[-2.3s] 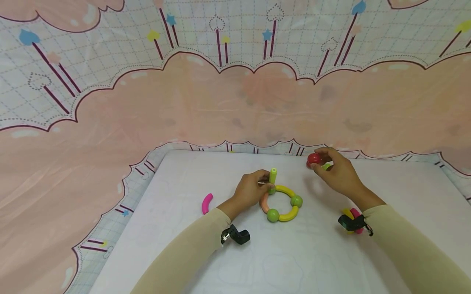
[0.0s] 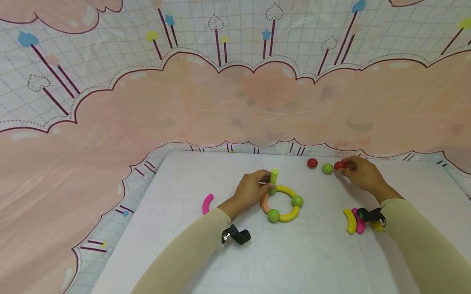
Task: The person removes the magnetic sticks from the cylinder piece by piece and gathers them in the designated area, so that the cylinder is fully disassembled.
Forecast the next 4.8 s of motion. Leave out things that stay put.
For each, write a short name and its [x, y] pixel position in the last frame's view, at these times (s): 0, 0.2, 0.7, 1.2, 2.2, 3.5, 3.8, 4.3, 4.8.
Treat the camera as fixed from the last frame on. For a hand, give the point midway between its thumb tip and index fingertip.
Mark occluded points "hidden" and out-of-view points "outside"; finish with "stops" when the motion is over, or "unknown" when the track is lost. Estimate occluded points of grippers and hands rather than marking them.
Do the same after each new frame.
right hand: [336, 167] [336, 168] [335, 170] [337, 168] [309, 165] [269, 173] stops

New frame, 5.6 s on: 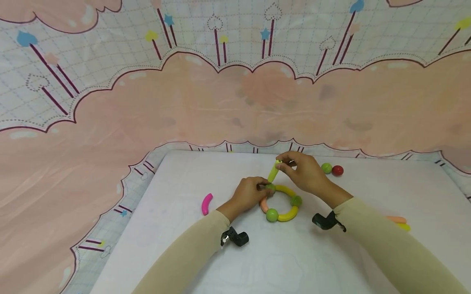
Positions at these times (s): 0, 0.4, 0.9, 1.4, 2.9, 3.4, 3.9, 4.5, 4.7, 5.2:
lime green straight magnetic stick: [274, 172] [279, 177] [287, 180] [294, 184] [331, 191] [344, 194] [357, 198] [368, 200] [372, 202] [379, 205]
right hand: [273, 164] [280, 170] [294, 180] [304, 186] [339, 193] [351, 197] [365, 200] [379, 203] [383, 203] [389, 203]

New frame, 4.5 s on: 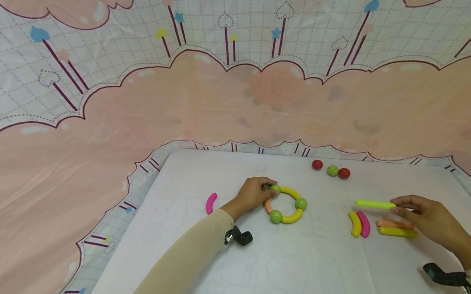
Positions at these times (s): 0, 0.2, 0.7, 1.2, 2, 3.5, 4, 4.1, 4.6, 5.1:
lime green straight magnetic stick: [376, 204] [380, 206] [387, 209] [390, 214] [395, 217] stops
left hand: [272, 189] [272, 189] [272, 189] [272, 189] [272, 189] [272, 188] [270, 184] [268, 185] [265, 200] [268, 207]
right hand: [387, 207] [391, 207] [397, 208] [401, 211] [406, 215] [319, 201] [298, 202] [292, 202] [276, 201] [267, 203]

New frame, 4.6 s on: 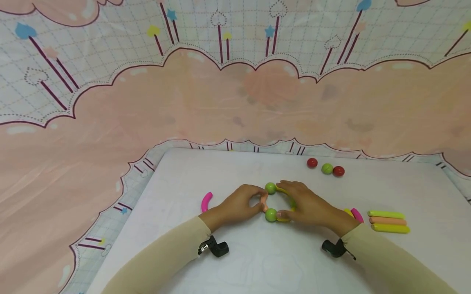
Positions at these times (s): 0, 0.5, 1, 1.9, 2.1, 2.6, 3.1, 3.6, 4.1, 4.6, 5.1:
peach curved magnetic stick: [263, 203] [264, 204] [264, 203] [262, 205] [261, 205] [261, 205] [259, 204] [251, 201] [240, 200] [228, 198] [213, 197]
left hand: [261, 199] [263, 206] [263, 207] [260, 209] [260, 209] [260, 208] [260, 208] [252, 201] [240, 200] [227, 198] [212, 198]

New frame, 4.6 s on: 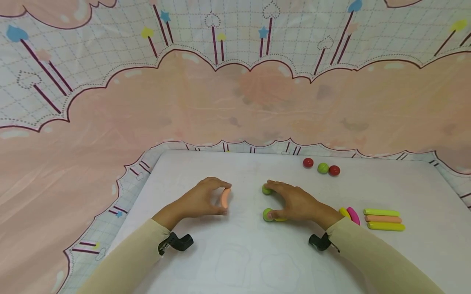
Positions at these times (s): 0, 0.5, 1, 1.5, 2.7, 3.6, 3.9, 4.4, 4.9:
peach curved magnetic stick: [224, 198] [210, 198] [200, 197] [196, 200] stops
left hand: [224, 199] [209, 199] [199, 199] [194, 202] [208, 198] [255, 214] [263, 216] stops
right hand: [260, 200] [260, 200] [261, 200] [261, 200] [260, 201] [278, 217] [278, 220] stops

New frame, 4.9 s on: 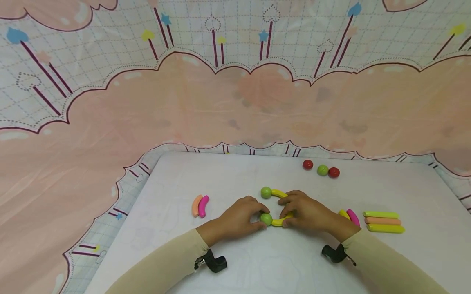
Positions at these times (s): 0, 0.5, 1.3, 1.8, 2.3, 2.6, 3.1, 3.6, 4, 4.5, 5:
green magnetic ball: [266, 219] [257, 209] [243, 191] [231, 179] [223, 173] [220, 169] [215, 164] [214, 160] [213, 160] [213, 163] [214, 164]
left hand: [263, 220] [253, 209] [239, 191] [228, 180] [220, 173] [216, 169] [211, 164] stops

